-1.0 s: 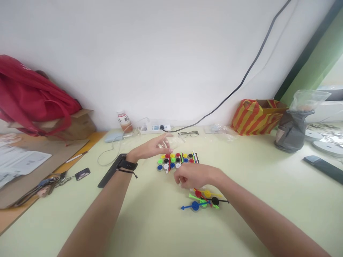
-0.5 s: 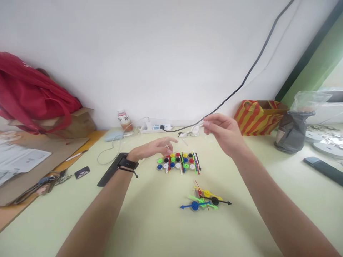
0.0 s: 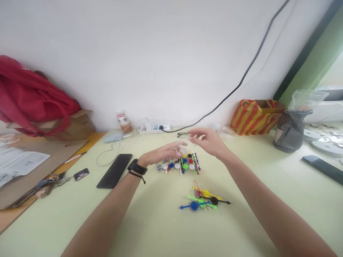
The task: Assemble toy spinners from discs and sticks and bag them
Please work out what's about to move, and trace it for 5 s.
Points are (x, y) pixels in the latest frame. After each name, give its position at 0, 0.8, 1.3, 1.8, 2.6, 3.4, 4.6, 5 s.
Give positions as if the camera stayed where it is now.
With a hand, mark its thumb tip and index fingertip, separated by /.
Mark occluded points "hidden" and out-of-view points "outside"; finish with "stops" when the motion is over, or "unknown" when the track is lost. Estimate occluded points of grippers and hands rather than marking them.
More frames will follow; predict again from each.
clear plastic bag: (172, 149) (173, 151) (173, 152) (176, 156) (174, 155) (176, 143) (184, 150) (188, 152)
red arrow spinner: (199, 192) (201, 189) (203, 128) (183, 150) (176, 153) hidden (177, 152) (178, 151)
yellow arrow spinner: (206, 193) (206, 193) (206, 193) (206, 193) (206, 193) (206, 193) (200, 132) (196, 142)
right hand: (190, 136)/(189, 134) (198, 182)/(192, 183) (211, 126)/(210, 124) (187, 144)/(188, 144) (192, 148)/(191, 148) (198, 188)/(196, 186) (208, 125)/(210, 126) (201, 131)/(202, 131)

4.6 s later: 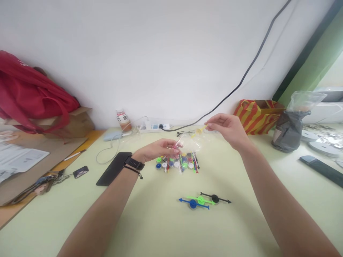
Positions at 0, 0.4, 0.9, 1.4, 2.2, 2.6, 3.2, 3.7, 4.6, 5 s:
clear plastic bag: (183, 148) (187, 151) (189, 148) (190, 141) (190, 138) (187, 138) (177, 134) (177, 136) (196, 153) (197, 155)
red arrow spinner: (176, 151) (177, 150) (179, 149) (181, 145) (180, 144) (178, 141) hidden hidden (187, 154) hidden
yellow arrow spinner: (199, 131) (195, 141) (196, 140) (201, 136) (204, 134) (194, 145) (186, 133) (176, 141) (186, 154) (191, 161)
black arrow spinner: (215, 198) (215, 198) (215, 198) (215, 198) (215, 198) (215, 198) (215, 198) (204, 181) (207, 133) (205, 139)
left hand: (179, 152)/(184, 147) (181, 152)/(187, 147) (182, 155)/(187, 148) (186, 153)/(188, 145) (186, 151)/(187, 144) (184, 148)/(185, 142) (176, 131)/(176, 131) (179, 133)/(183, 133) (200, 161)/(199, 152) (198, 152)/(200, 153)
right hand: (208, 124)/(209, 125) (200, 131)/(201, 130) (202, 129)/(203, 129) (208, 129)/(208, 127) (214, 126)/(214, 125) (207, 127)/(210, 127) (208, 198)/(199, 192) (204, 176)/(200, 180) (216, 125)/(214, 126) (215, 133)/(209, 134)

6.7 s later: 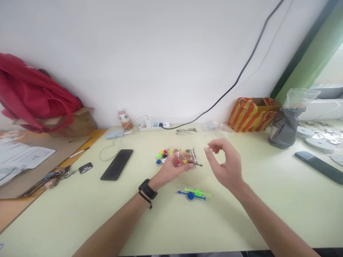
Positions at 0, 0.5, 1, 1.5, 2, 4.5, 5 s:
clear plastic bag: (186, 158) (189, 158) (187, 164) (190, 163) (191, 163) (192, 168) (192, 168)
red arrow spinner: (180, 157) (181, 160) (183, 163) (186, 164) hidden hidden hidden
yellow arrow spinner: (185, 161) (187, 161) (189, 165) (191, 165) (192, 166) hidden hidden
black arrow spinner: (192, 162) (194, 162) (193, 169) (193, 169) hidden hidden hidden
blue arrow spinner: (191, 196) (196, 193) (201, 182) (206, 142) (198, 165) (196, 174) (197, 173)
green arrow spinner: (198, 193) (198, 193) (198, 193) (198, 193) (198, 193) (191, 166) (188, 162)
left hand: (195, 168)/(195, 159) (196, 172)/(194, 161) (196, 172)/(194, 166) (197, 174)/(194, 165) (197, 174)/(194, 169) (199, 173)/(190, 174) (197, 171)/(194, 171)
right hand: (209, 150)/(208, 149) (200, 195)/(195, 197) (210, 180)/(202, 182) (213, 137)/(210, 136) (211, 153)/(207, 154) (203, 162)/(202, 167) (196, 159)/(198, 165)

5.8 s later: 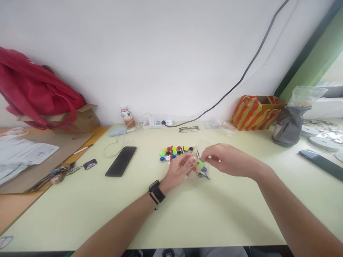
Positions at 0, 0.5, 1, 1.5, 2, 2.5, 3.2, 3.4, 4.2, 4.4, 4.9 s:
clear plastic bag: (199, 168) (196, 160) (196, 163) (193, 163) (193, 163) (194, 159) (194, 160) (196, 162) (195, 164) (196, 167) (195, 166)
blue arrow spinner: (204, 171) (199, 165) (201, 168) (198, 170) (198, 170) (198, 164) hidden hidden hidden hidden hidden
green arrow spinner: (200, 165) (199, 158) (200, 156) (203, 150) (204, 151) (206, 145) (197, 163) (197, 164) (196, 166) stops
left hand: (194, 158)/(197, 157) (188, 154)/(192, 155) (187, 154)/(190, 156) (187, 155)/(190, 157) (187, 156)/(191, 154) (189, 157)/(193, 154) (188, 154)/(191, 151) (189, 155)/(191, 152) (191, 155)/(192, 151) (191, 156)/(194, 153) (188, 153)/(192, 150)
right hand: (209, 157)/(205, 163) (212, 159)/(210, 159) (208, 156)/(204, 157) (212, 150)/(210, 150) (206, 144)/(208, 146) (214, 139)/(210, 137) (199, 160)/(199, 160) (198, 164)/(195, 163) (195, 167)/(191, 168) (197, 171)/(194, 172) (194, 160)/(193, 164)

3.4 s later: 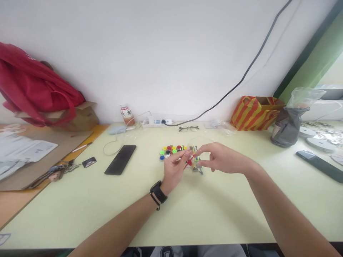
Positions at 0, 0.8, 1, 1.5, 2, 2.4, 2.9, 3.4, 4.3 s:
red arrow spinner: (190, 162) (190, 165) (190, 165) (189, 163) (192, 164) (195, 156) (197, 148) (189, 153) (192, 161)
right hand: (198, 164)/(196, 163) (196, 167)/(192, 167) (197, 170)/(194, 171) (194, 159)/(193, 163) (198, 160)/(196, 159) (200, 153)/(201, 153) (204, 145)/(201, 145) (194, 150)/(191, 153) (199, 153)/(196, 153)

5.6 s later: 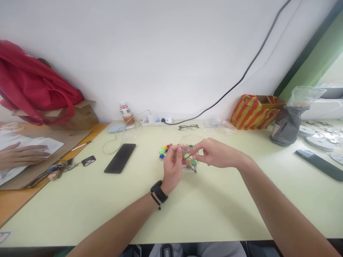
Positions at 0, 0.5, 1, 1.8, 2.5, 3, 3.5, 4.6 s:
clear plastic bag: (189, 161) (189, 163) (189, 160) (194, 158) (191, 170) (195, 167) (192, 168) (192, 167)
blue arrow spinner: hidden hidden hidden (200, 164) (200, 179) (204, 174) (200, 176) (201, 177)
green arrow spinner: (193, 163) (194, 166) (195, 164) (195, 161) (194, 170) (197, 167) stops
left hand: (181, 149)/(186, 149) (183, 150)/(186, 150) (182, 150)/(186, 150) (192, 155)/(189, 152) (186, 164)/(181, 165) (191, 161)/(190, 160) (189, 153)/(187, 153) (184, 151)/(185, 150)
right hand: (195, 158)/(193, 162) (189, 160)/(188, 162) (190, 164)/(186, 164) (200, 151)/(198, 153) (203, 152)/(203, 150) (201, 155)/(207, 135) (199, 157)/(202, 159) (204, 152)/(200, 151)

